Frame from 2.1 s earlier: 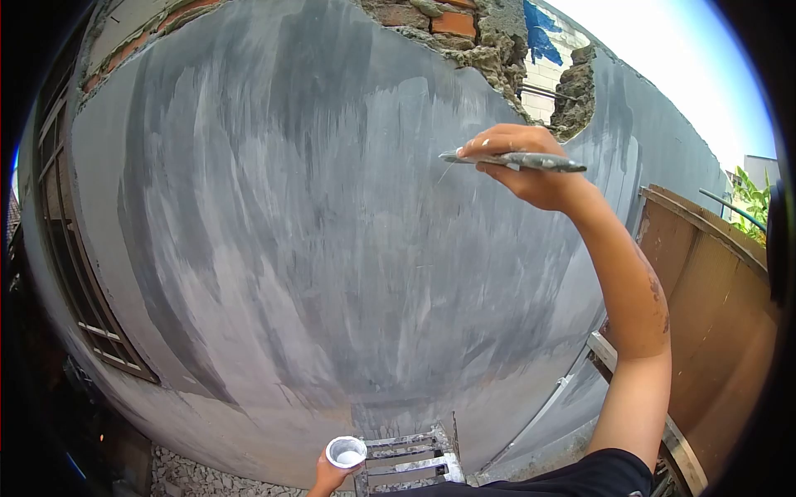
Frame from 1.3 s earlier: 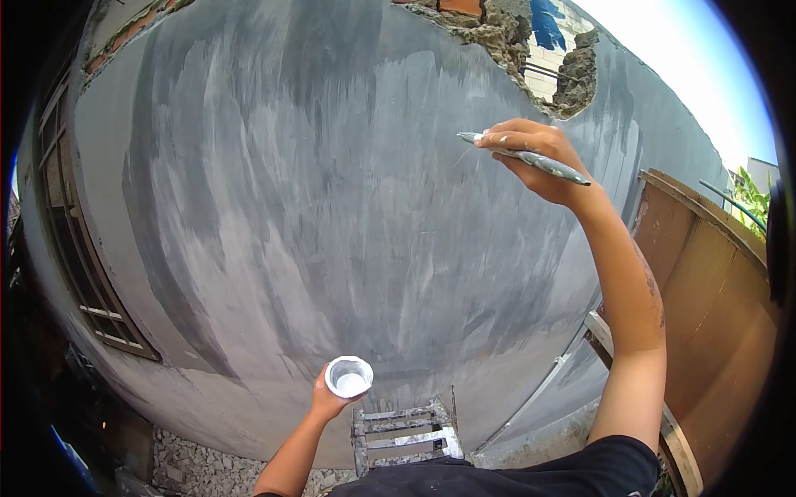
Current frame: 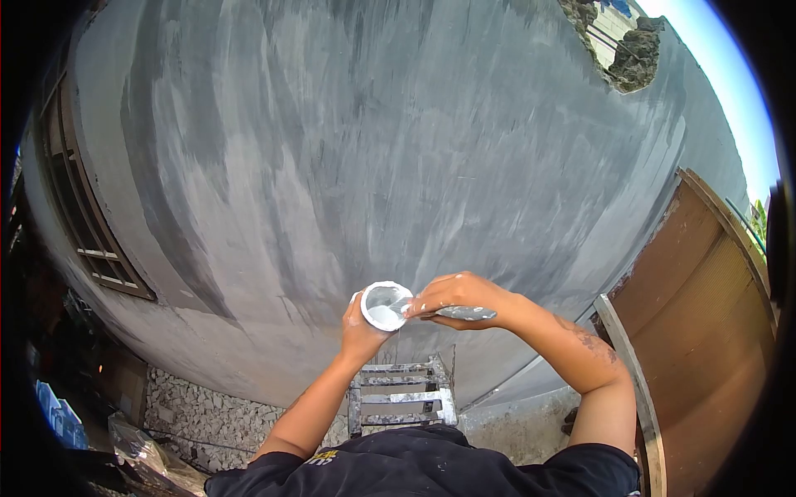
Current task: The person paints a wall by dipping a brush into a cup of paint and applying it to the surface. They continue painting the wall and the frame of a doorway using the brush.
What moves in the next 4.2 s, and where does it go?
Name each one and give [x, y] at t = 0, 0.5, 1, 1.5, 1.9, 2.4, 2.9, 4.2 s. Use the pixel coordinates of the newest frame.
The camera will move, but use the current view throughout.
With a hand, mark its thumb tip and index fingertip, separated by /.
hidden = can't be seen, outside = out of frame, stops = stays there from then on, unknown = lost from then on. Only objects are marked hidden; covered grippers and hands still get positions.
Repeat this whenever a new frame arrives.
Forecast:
paint-smeared flat paintbrush: [435, 311] [515, 200] [571, 76] [595, 85] [571, 118] outside outside [484, 16]
white plastic paint cup: [387, 307] [381, 315] [380, 341] [383, 349] [386, 351] [388, 354] [393, 354] [395, 363]
left hand: [404, 321]/[382, 291] [400, 330]/[378, 303] [397, 354]/[376, 331] [401, 362]/[379, 337] [400, 363]/[380, 340] [404, 369]/[385, 345] [406, 371]/[388, 346] [406, 379]/[392, 352]
right hand: [426, 315]/[410, 306] [489, 204]/[478, 188] [570, 67]/[542, 57] [584, 69]/[564, 55] [560, 100]/[539, 90] outside outside [460, 36]/[430, 26]

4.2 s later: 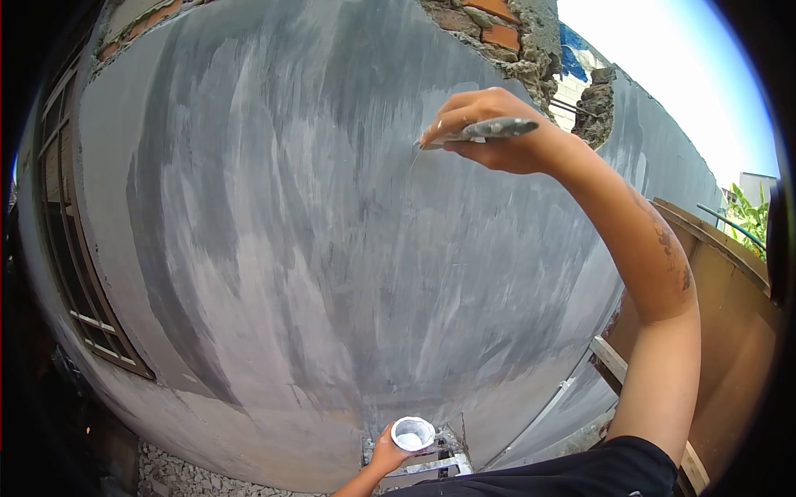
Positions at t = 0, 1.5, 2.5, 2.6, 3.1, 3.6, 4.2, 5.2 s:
paint-smeared flat paintbrush: [473, 132] outside [462, 310] [458, 351] [455, 427] [424, 428] [406, 411] [427, 410]
white plastic paint cup: [412, 435] [403, 429] [409, 432] [407, 429] [421, 448] [411, 438] [403, 426] [425, 425]
left hand: [425, 448]/[407, 426] [413, 443]/[395, 425] [421, 445]/[402, 424] [419, 442]/[401, 421] [437, 460]/[424, 436] [426, 451]/[410, 426] [418, 432]/[398, 420] [441, 431]/[422, 420]
right hand: [454, 151]/[431, 145] outside [443, 327]/[426, 319] [443, 370]/[429, 360] [446, 434]/[450, 420] [457, 475]/[474, 463] [457, 466]/[470, 461] [457, 465]/[470, 461]

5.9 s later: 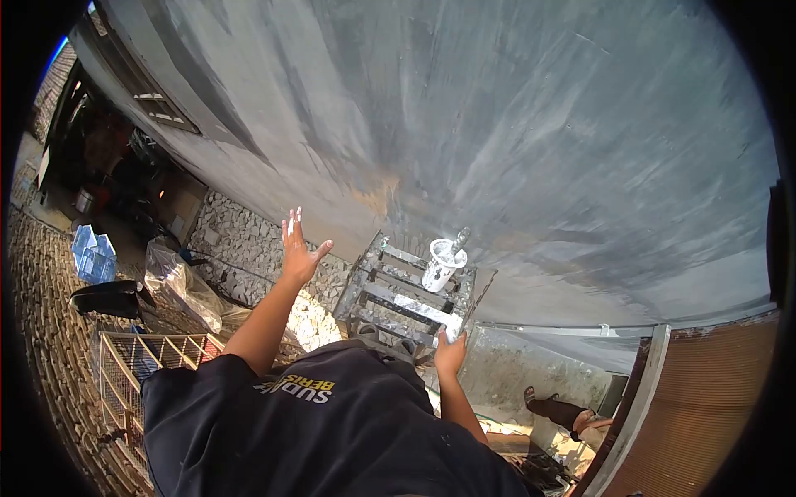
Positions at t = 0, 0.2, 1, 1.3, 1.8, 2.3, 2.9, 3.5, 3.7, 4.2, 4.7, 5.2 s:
left hand: [336, 249]/[299, 212] [278, 248]/[239, 224] [270, 270]/[243, 269] [317, 259]/[296, 253] [367, 245]/[351, 218] [358, 241]/[336, 205] [276, 263]/[246, 238] [323, 239]/[301, 215] [357, 261]/[342, 243] [364, 274]/[349, 258] stops
right hand: [440, 335]/[461, 333] [441, 331]/[460, 329] [441, 332]/[462, 330] [444, 332]/[464, 333] [443, 332]/[460, 334] [443, 329]/[462, 328] [441, 331]/[462, 331] [442, 331]/[461, 333] [442, 330]/[461, 332] [453, 339]/[481, 338] [505, 378]/[537, 385] [494, 380]/[528, 387]

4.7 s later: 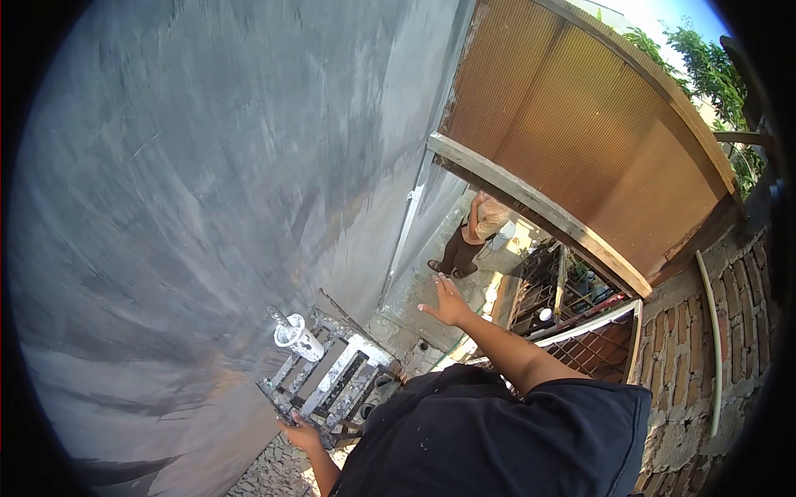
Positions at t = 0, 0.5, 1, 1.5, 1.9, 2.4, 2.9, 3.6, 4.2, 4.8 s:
right hand: [421, 305]/[438, 276] [420, 316]/[437, 284] [412, 300]/[427, 265] [455, 280]/[473, 248] [387, 341]/[388, 316] [289, 331]/[296, 318] [283, 335]/[286, 328] [282, 322]/[283, 317] [282, 326]/[280, 321] [298, 329]/[293, 321]

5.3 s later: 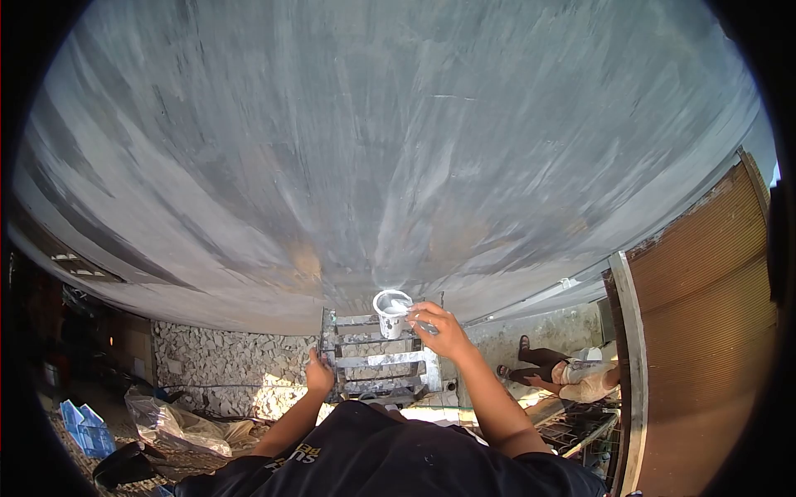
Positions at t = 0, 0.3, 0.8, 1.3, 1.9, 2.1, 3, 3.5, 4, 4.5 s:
paint-smeared flat paintbrush: [413, 318] [425, 327] [433, 322] [433, 325] [558, 304] [503, 294] [362, 324] [581, 298] [528, 307] [414, 315]
right hand: [413, 325]/[409, 318] [425, 334]/[426, 328] [441, 325]/[449, 324] [444, 328]/[451, 327] [555, 332]/[561, 329] [495, 323]/[500, 317] [384, 353]/[380, 346] [570, 313]/[574, 309] [525, 331]/[529, 325] [430, 348]/[431, 341]

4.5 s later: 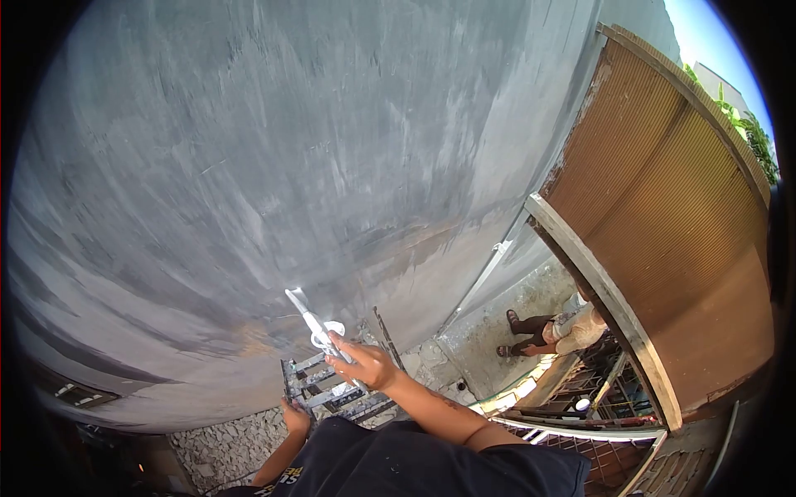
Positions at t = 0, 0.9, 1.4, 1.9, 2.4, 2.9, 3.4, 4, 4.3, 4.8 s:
paint-smeared flat paintbrush: [323, 335] [288, 348] [473, 250] [449, 265] [345, 330] [421, 293] [394, 304] [467, 262] [325, 358] [426, 298]
right hand: [344, 360]/[336, 352] [306, 371]/[294, 365] [471, 271]/[470, 264] [453, 285]/[454, 281] [361, 358]/[353, 352] [422, 312]/[422, 308] [398, 326]/[394, 323] [464, 280]/[463, 275] [341, 381]/[336, 378] [421, 318]/[420, 317]

